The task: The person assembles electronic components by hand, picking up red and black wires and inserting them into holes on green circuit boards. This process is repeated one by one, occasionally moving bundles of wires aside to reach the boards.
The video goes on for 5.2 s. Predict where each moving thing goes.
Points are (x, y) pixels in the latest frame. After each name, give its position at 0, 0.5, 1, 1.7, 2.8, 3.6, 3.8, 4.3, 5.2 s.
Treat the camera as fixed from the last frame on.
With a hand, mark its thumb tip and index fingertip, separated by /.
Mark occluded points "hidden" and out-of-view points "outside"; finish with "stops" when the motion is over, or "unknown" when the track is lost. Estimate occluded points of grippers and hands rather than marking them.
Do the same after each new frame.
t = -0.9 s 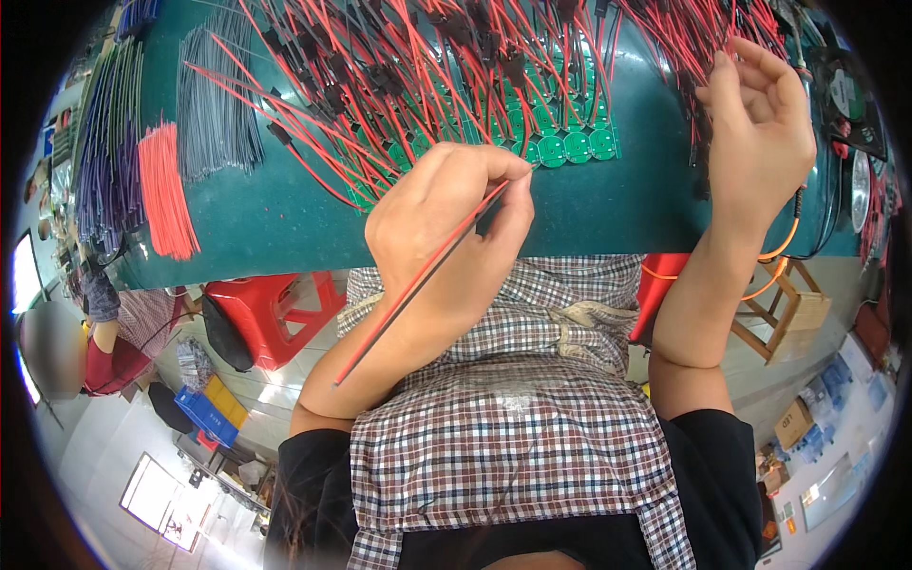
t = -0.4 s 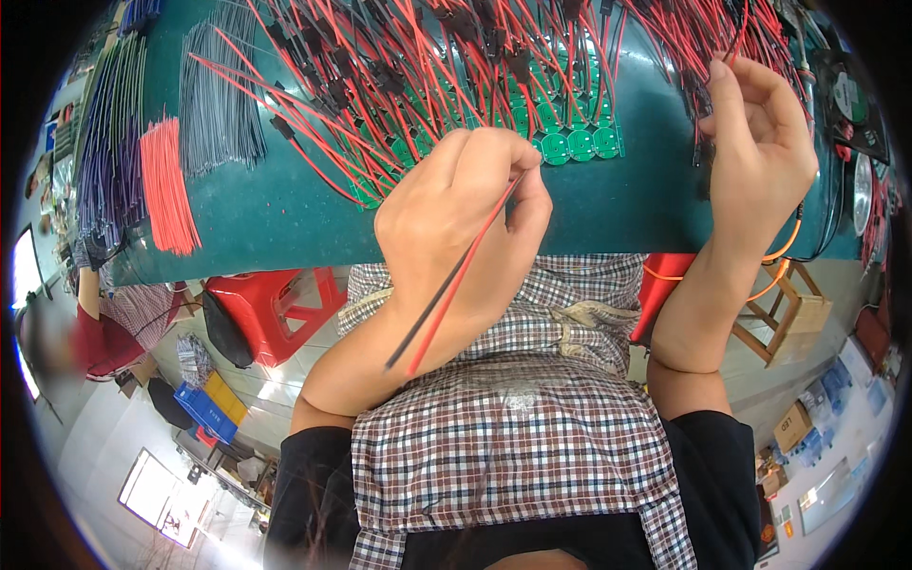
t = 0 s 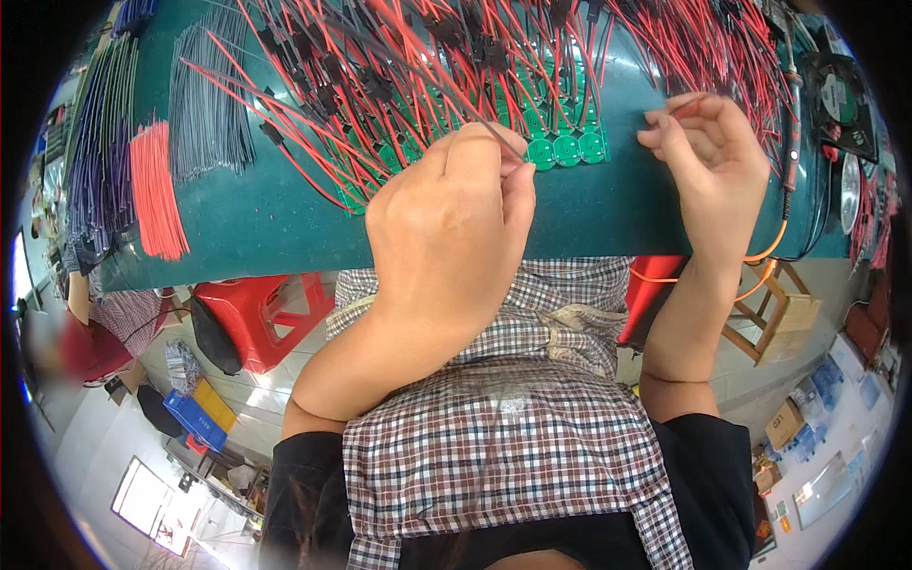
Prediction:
red and dark gray wire pair: (439, 88) (472, 83) hidden hidden hidden hidden hidden hidden hidden
red and black cable with plug: (684, 105) (638, 156) (637, 164) (640, 170) (616, 127) (613, 79) (613, 79) (613, 79) hidden
red and dark gray wire pair: hidden hidden hidden hidden hidden (209, 112) (186, 134) (220, 235) (455, 254)
left hand: (514, 171)/(504, 154) (524, 171)/(519, 143) (227, 158)/(202, 141) (167, 205)/(164, 212) (167, 171)/(160, 173) (216, 115)/(213, 123) (195, 131)/(198, 133) (284, 213)/(278, 204) (547, 186)/(545, 177)
right hand: (667, 115)/(674, 107) (582, 158)/(593, 149) (578, 159)/(587, 152) (586, 169)/(589, 154) (573, 157)/(606, 111) (655, 111)/(670, 116) (723, 39)/(731, 38) (700, 1)/(718, 9) (754, 86)/(751, 86)

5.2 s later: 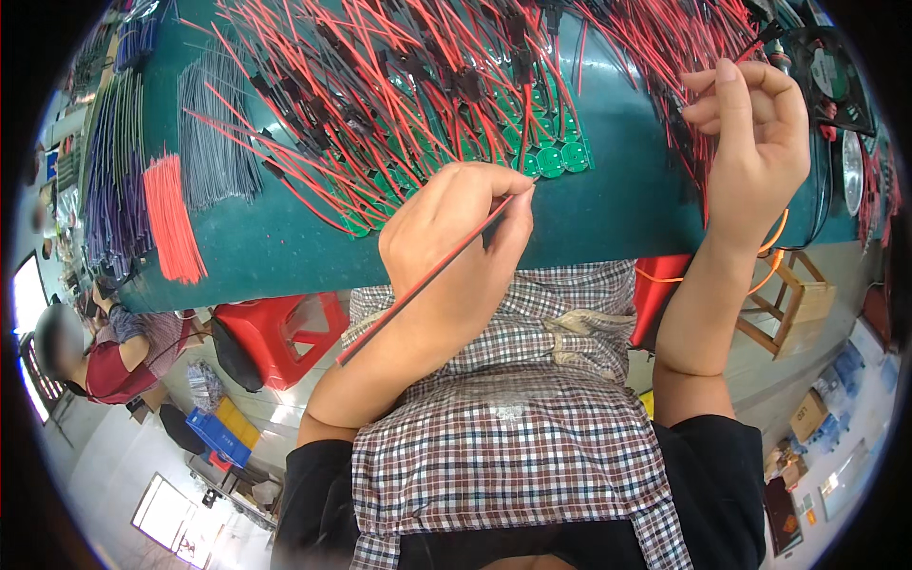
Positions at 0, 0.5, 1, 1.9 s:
red and dark gray wire pair: (433, 272) (444, 288) (463, 289) (445, 96)
red and black cable with plug: (731, 67) (727, 72) (725, 77) (655, 149)
left hand: (520, 200)/(514, 191) (512, 198)/(512, 190) (512, 199)/(513, 189) (526, 180)/(505, 166)
right hand: (726, 67)/(724, 69) (717, 79)/(716, 77) (714, 83)/(719, 82) (600, 157)/(610, 144)

